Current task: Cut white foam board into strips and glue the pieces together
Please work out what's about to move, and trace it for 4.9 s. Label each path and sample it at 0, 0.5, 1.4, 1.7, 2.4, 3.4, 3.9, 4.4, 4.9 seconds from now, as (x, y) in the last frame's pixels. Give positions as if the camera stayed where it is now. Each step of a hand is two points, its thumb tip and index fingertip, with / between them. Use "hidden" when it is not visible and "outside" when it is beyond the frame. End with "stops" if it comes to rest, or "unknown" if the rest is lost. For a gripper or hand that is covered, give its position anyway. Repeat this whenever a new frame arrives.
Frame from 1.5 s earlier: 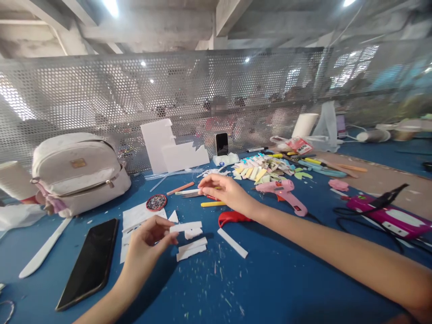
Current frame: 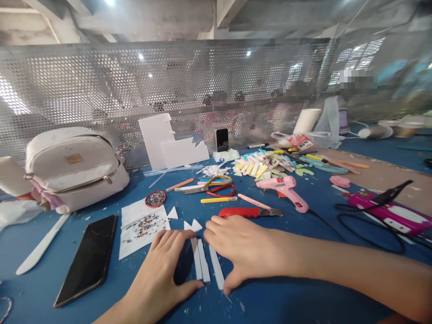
white foam strip: (216, 266) (217, 260) (217, 260) (217, 260) (217, 260) (217, 260) (217, 260) (221, 257) (226, 239)
white foam strip: (196, 258) (200, 269) (200, 269) (200, 269) (200, 269) (200, 269) (208, 263) (208, 262) (216, 250)
white foam strip: (203, 260) (206, 265) (206, 265) (206, 265) (206, 265) (206, 265) (214, 260) (214, 260) (224, 249)
white foam strip: (236, 243) (236, 243) (228, 237) (239, 245) (247, 232) (232, 249) (228, 251) (232, 248) (239, 240)
white foam triangle: (187, 226) (189, 229) (201, 237) (183, 244) (218, 244) hidden hidden hidden (169, 253)
white foam triangle: (196, 225) (196, 225) (207, 233) (191, 242) (227, 248) (177, 256) hidden hidden hidden
left hand: (199, 279)/(197, 238) (184, 234)/(194, 220) (192, 241)/(202, 229) (174, 246)/(187, 231) (209, 246)/(224, 232) (180, 275)/(191, 235) (210, 281)/(215, 228) (205, 277)/(209, 227) (216, 269)/(217, 216)
right hand: (221, 289)/(213, 246) (220, 235)/(216, 220) (226, 239)/(219, 232) (226, 240)/(219, 234) (237, 220)/(233, 221) (244, 282)/(216, 237) (232, 286)/(217, 237) (227, 286)/(214, 240) (229, 264)/(220, 224)

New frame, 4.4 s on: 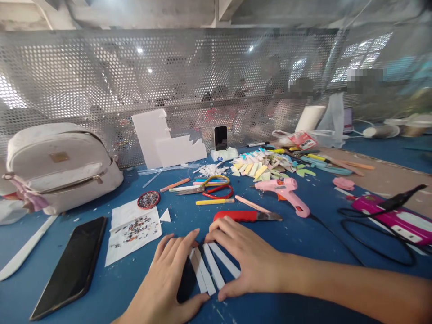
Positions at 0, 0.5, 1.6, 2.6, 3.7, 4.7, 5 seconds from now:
white foam strip: (214, 266) (219, 246) (219, 264) stops
white foam strip: (198, 272) (208, 259) (196, 276) (198, 271) stops
white foam strip: (205, 271) (216, 259) (210, 268) stops
white foam strip: (225, 259) (231, 251) (228, 250) (225, 256) stops
white foam triangle: (165, 216) (165, 216) (165, 216) (165, 216) (165, 216) (161, 239) (136, 250)
left hand: (196, 286)/(201, 234) (208, 279)/(210, 222) (203, 287)/(204, 226) (212, 291)/(203, 226) (218, 295)/(202, 219) (160, 246)/(163, 220) (131, 260)/(134, 231)
right hand: (218, 299)/(207, 246) (222, 276)/(214, 229) (238, 281)/(210, 233) (223, 303)/(204, 237) (231, 294)/(205, 237) (208, 268)/(198, 246) (167, 279)/(167, 252)

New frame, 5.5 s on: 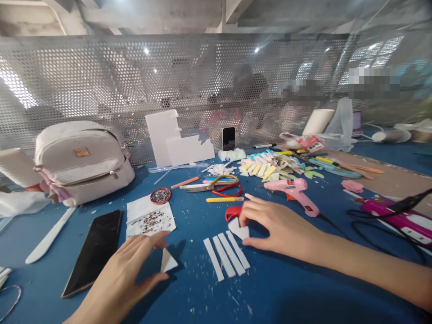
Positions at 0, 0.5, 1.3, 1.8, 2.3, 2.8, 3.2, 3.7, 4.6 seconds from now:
pink hot glue gun: (292, 190) (292, 190) (292, 190) (292, 190) (292, 190) (296, 189) (293, 171) (251, 203) (250, 212)
white foam triangle: (168, 261) (186, 252) (178, 239) (193, 235) (196, 227) (202, 219) (193, 199) (193, 199) (200, 204)
white foam triangle: (234, 226) (241, 230) (251, 237) stops
white foam triangle: (243, 232) (250, 238) (261, 247) stops
left hand: (165, 268)/(168, 234) (178, 254)/(183, 219) (171, 239)/(163, 204) (194, 237)/(190, 209) (201, 233)/(201, 221) (201, 213)/(202, 209) (196, 200)/(190, 201) (198, 203)/(189, 208) (206, 208)/(195, 213)
right hand: (241, 239)/(245, 230) (210, 241)/(201, 229) (217, 172)/(208, 175) (225, 233)/(219, 235) (316, 209)/(326, 213) (296, 199)/(293, 198) (288, 185)/(282, 182) (248, 213)/(241, 205) (250, 220)/(238, 206)

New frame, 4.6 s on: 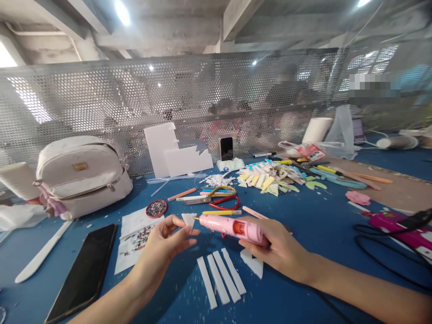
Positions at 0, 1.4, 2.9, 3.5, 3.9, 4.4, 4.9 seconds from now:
white foam triangle: (189, 220) (190, 219) (183, 214) (186, 224) (189, 230) (189, 232) (186, 223)
left hand: (195, 224)/(185, 229) (197, 224)/(187, 230) (186, 218)/(179, 224) (169, 228)/(182, 228) (173, 234)/(185, 233) (173, 234)/(185, 233) (171, 227)/(181, 228)
right hand: (241, 237)/(229, 221) (242, 236)/(232, 227) (241, 238)/(234, 230) (244, 239)/(237, 240) (243, 242)/(230, 230) (242, 243)/(234, 238) (244, 239)/(237, 235)

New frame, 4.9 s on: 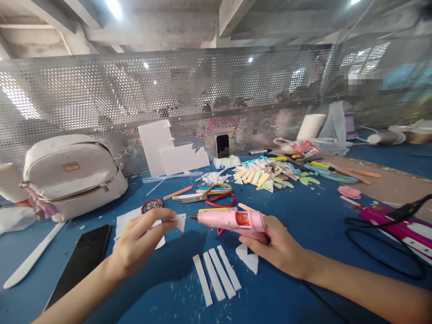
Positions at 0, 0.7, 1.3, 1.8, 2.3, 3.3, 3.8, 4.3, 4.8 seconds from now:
pink hot glue gun: (236, 222) (240, 226) (239, 211) (233, 207) (230, 211) (230, 208) (235, 196) (271, 171) (265, 175)
white foam triangle: (180, 221) (182, 212) (185, 225) (181, 247) stops
left hand: (165, 225)/(175, 226) (185, 219)/(178, 221) (183, 233)/(180, 229) (182, 231)/(185, 223) (182, 224)/(182, 224) (167, 210)/(174, 213) (162, 202)/(166, 206) (217, 171)/(217, 166) (189, 197)/(194, 199)
right hand: (239, 236)/(233, 232) (240, 239)/(236, 236) (242, 226)/(243, 237) (240, 217)/(259, 243) (238, 223)/(254, 245) (235, 219)/(250, 237) (239, 206)/(253, 224) (268, 176)/(270, 200) (262, 183)/(268, 208)

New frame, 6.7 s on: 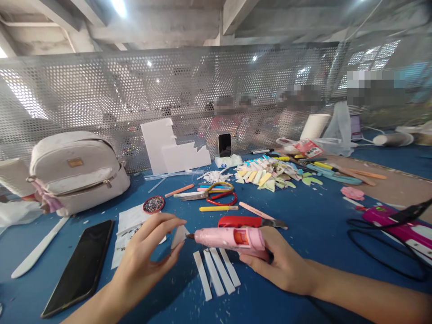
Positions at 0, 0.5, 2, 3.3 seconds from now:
pink hot glue gun: (234, 238) (231, 243) (234, 238) (243, 218)
white foam triangle: (180, 236) (182, 240) (185, 237) (179, 221)
left hand: (176, 238)/(186, 225) (178, 241)/(188, 228) (184, 229)/(182, 262) (177, 218)/(180, 221)
right hand: (244, 252)/(242, 250) (240, 252)/(242, 253) (242, 250)/(240, 247) (244, 234)/(244, 239)

